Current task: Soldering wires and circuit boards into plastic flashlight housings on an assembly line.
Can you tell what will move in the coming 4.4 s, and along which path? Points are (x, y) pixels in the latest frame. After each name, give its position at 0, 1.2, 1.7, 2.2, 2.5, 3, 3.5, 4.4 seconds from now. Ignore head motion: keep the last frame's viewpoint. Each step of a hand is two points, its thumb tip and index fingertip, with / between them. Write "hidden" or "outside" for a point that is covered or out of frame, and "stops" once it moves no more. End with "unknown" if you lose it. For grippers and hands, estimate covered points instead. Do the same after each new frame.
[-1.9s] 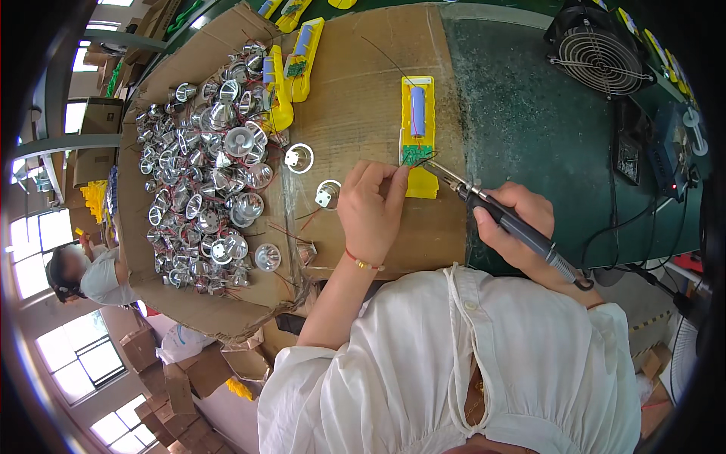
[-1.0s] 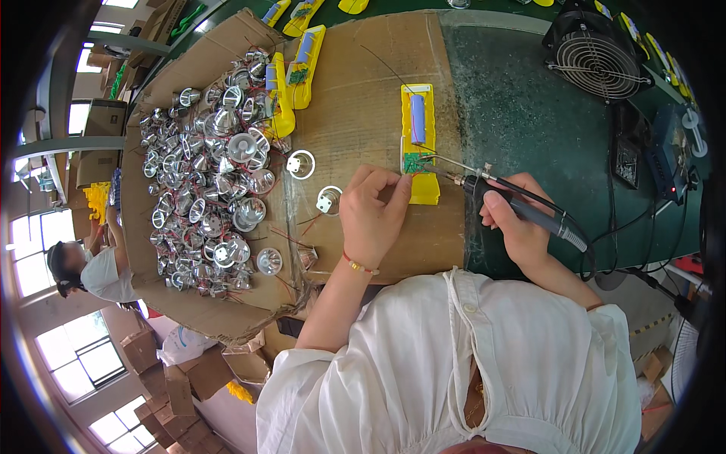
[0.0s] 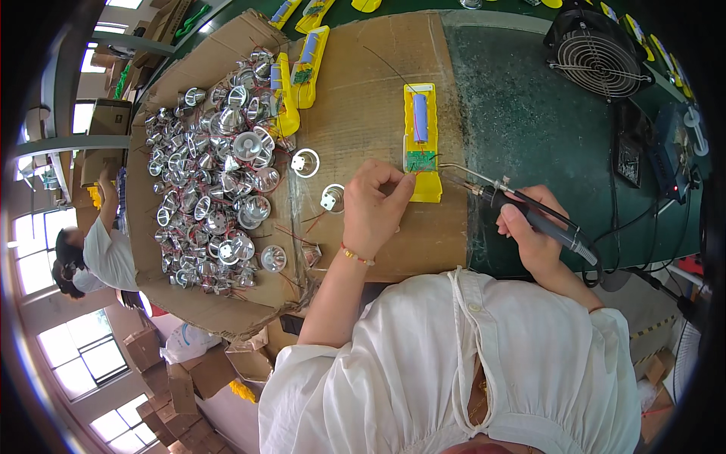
soldering iron: (531, 217) (548, 217) (544, 215) (544, 197) (553, 204) (549, 212) (521, 205) (530, 209)
yellow flashlight housing: (422, 143) (429, 5) outside outside hidden hidden hidden hidden
yellow flashlight housing: hidden outside (388, 1) (419, 141) stops
silver reflector with wires: hidden (422, 56) outside stops
left hand: (409, 175)/(402, 182) (433, 21)/(401, 23) (391, 24)/(362, 2) (358, 189)/(325, 181) (363, 195)/(350, 191) (380, 192)/(372, 189) (405, 177)/(399, 178) (408, 177)/(403, 179)
right hand: (504, 206)/(509, 198) (523, 210)/(529, 203) (521, 209)/(528, 201) (538, 191)/(538, 185) (540, 192)/(540, 186) (531, 203)/(532, 196) (495, 194)/(500, 187) (508, 196)/(512, 191)

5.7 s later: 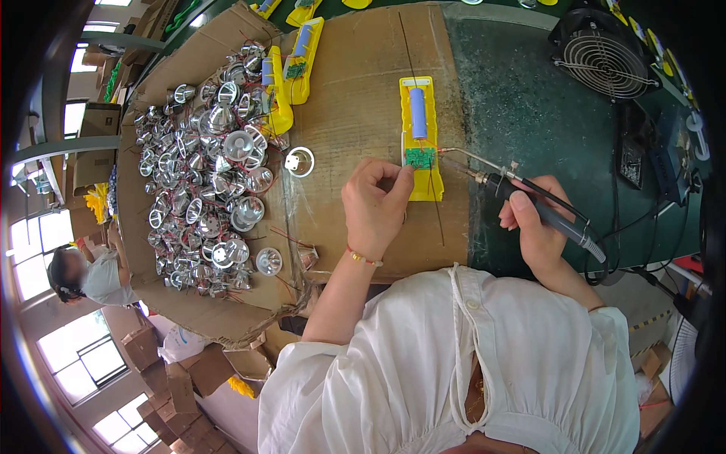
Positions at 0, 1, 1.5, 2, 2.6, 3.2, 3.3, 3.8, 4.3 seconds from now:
soldering iron: (535, 207) (441, 168) (443, 169) (438, 168) (432, 172) (559, 211) (553, 211) (557, 208) (558, 198)
yellow flashlight housing: (420, 138) (418, 132) (419, 132) (420, 131) (421, 135) (460, 0) outside stops
yellow flashlight housing: outside outside outside outside outside outside outside (399, 50) (423, 152)
silver reflector with wires: (395, 214) (395, 214) (395, 214) (395, 214) (395, 214) (438, 53) outside stops
left hand: (406, 168)/(400, 175) (396, 165)/(397, 164) (397, 167)/(396, 165) (394, 167)/(394, 167) (399, 175)/(397, 169) (442, 21)/(428, 23) outside (420, 92)/(384, 85) (308, 245)/(287, 266)
right hand: (516, 191)/(515, 183) (431, 164)/(418, 140) (430, 167)/(420, 139) (427, 166)/(417, 139) (425, 165)/(414, 139) (540, 201)/(548, 190) (531, 204)/(540, 190) (534, 199)/(540, 185) (544, 195)/(548, 182)

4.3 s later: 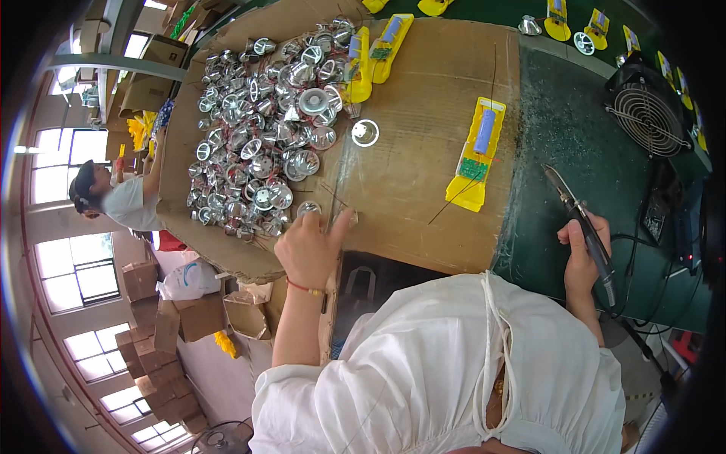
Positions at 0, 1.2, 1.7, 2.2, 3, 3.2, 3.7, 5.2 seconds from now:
soldering iron: (584, 227) (539, 259) (547, 249) (551, 242) (562, 243) (556, 249) (553, 253) (573, 244)
silver reflector with wires: (349, 218) (389, 198) (433, 190) (436, 188) (435, 186) (435, 186) hidden hidden
left hand: (351, 209)/(325, 224) (414, 186)/(410, 190) (457, 186)/(451, 185) (459, 183)/(453, 182) (458, 183)/(453, 182) (458, 184)/(452, 182) (454, 176)/(449, 173) (479, 181)/(448, 178)
right hand: (573, 221)/(579, 211) (521, 243)/(534, 228) (522, 234)/(534, 223) (526, 228)/(535, 217) (539, 226)/(549, 214) (537, 232)/(547, 219) (532, 240)/(544, 228) (559, 230)/(563, 223)

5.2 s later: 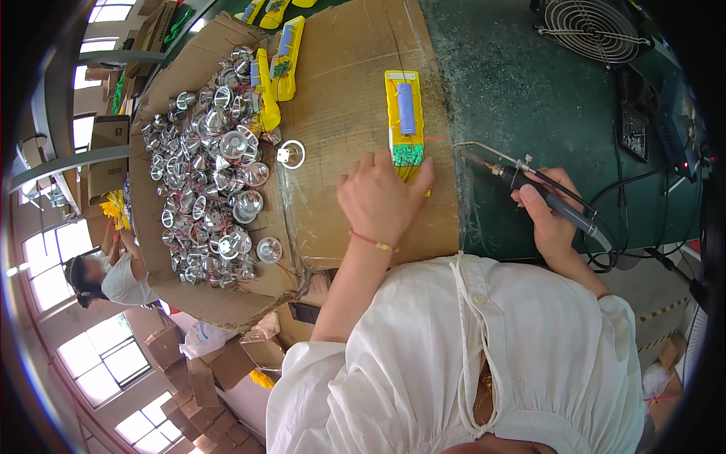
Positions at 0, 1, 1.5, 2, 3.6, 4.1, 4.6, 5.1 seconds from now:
soldering iron: (544, 196) (559, 200) (554, 187) (557, 179) (504, 194) (518, 193) (517, 202) (514, 201)
yellow flashlight housing: (405, 128) outside stops
yellow flashlight housing: hidden outside (387, 57) (406, 132) stops
silver reflector with wires: (290, 154) (290, 154) (290, 154) (298, 151) (370, 181) (368, 179) (371, 184) (374, 188)
left hand: (421, 161)/(388, 170) outside (404, 87)/(364, 55) (291, 141)/(284, 159) (392, 164)/(386, 171) (391, 163)/(385, 170) (393, 172)/(388, 171) (399, 175)/(395, 178)
right hand: (523, 186)/(527, 175) (527, 191)/(539, 178) (532, 183)/(540, 174) (542, 171)/(545, 162) (471, 185)/(478, 175) (491, 183)/(499, 173) (488, 189)/(495, 177) (481, 189)/(489, 179)

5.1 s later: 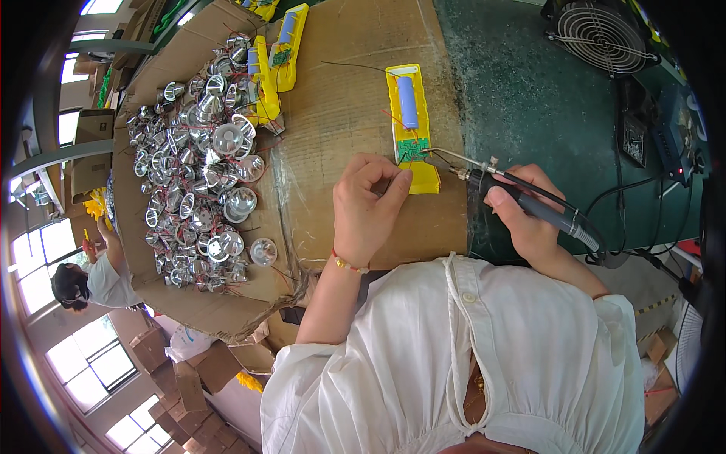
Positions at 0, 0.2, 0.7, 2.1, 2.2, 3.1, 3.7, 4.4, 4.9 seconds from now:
soldering iron: (525, 202) (529, 199) (560, 180) (564, 162) (565, 170) (514, 190) (516, 182) (518, 173) (520, 176)
yellow flashlight housing: (411, 128) (411, 128) (404, 128) outside stops
silver reflector with wires: (381, 186) (380, 186) (398, 224) outside stops
silver reflector with wires: hidden hidden hidden (228, 144) (225, 136) (399, 200) stops
left hand: (405, 172)/(399, 176) (405, 172)/(399, 176) (395, 170)/(390, 172) (233, 164)/(221, 157) (222, 153)/(215, 153) (392, 155)/(389, 160) (396, 153)/(390, 160) (396, 152)/(386, 160) (396, 152)/(383, 162)
right hand: (493, 189)/(500, 179) (504, 185)/(509, 177) (540, 167)/(545, 161) (555, 155)/(552, 148) (552, 159)/(550, 151) (481, 180)/(489, 169) (485, 170)/(493, 162) (486, 161)/(491, 153) (490, 166)/(496, 157)

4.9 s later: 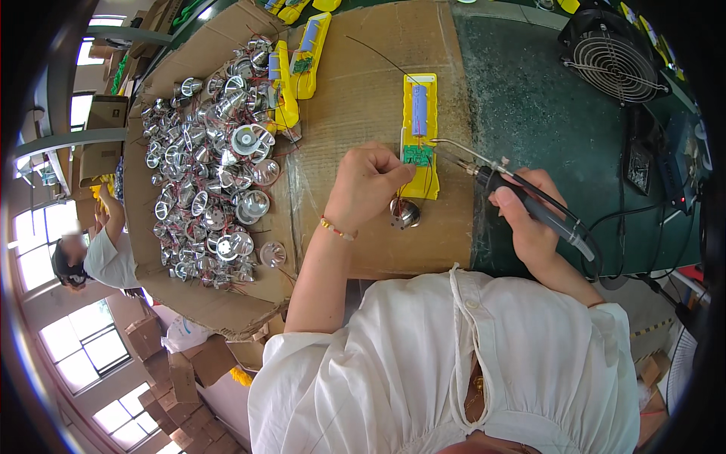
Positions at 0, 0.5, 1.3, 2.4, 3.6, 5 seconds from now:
soldering iron: (525, 201) (561, 202) (558, 200) (541, 210) (538, 215) (517, 203)
yellow flashlight housing: outside outside outside (422, 135) stops
silver reflector with wires: hidden hidden hidden (367, 206) (370, 196) (389, 181)
left hand: (409, 169)/(396, 177) (401, 179)/(397, 177) outside (372, 159)/(373, 165) (399, 180)/(396, 168) (413, 167)/(405, 173)
right hand: (497, 190)/(504, 181) (546, 190)/(549, 183) (540, 196)/(547, 191) (523, 200)/(530, 190) (514, 201)/(521, 194) (489, 193)/(496, 186)

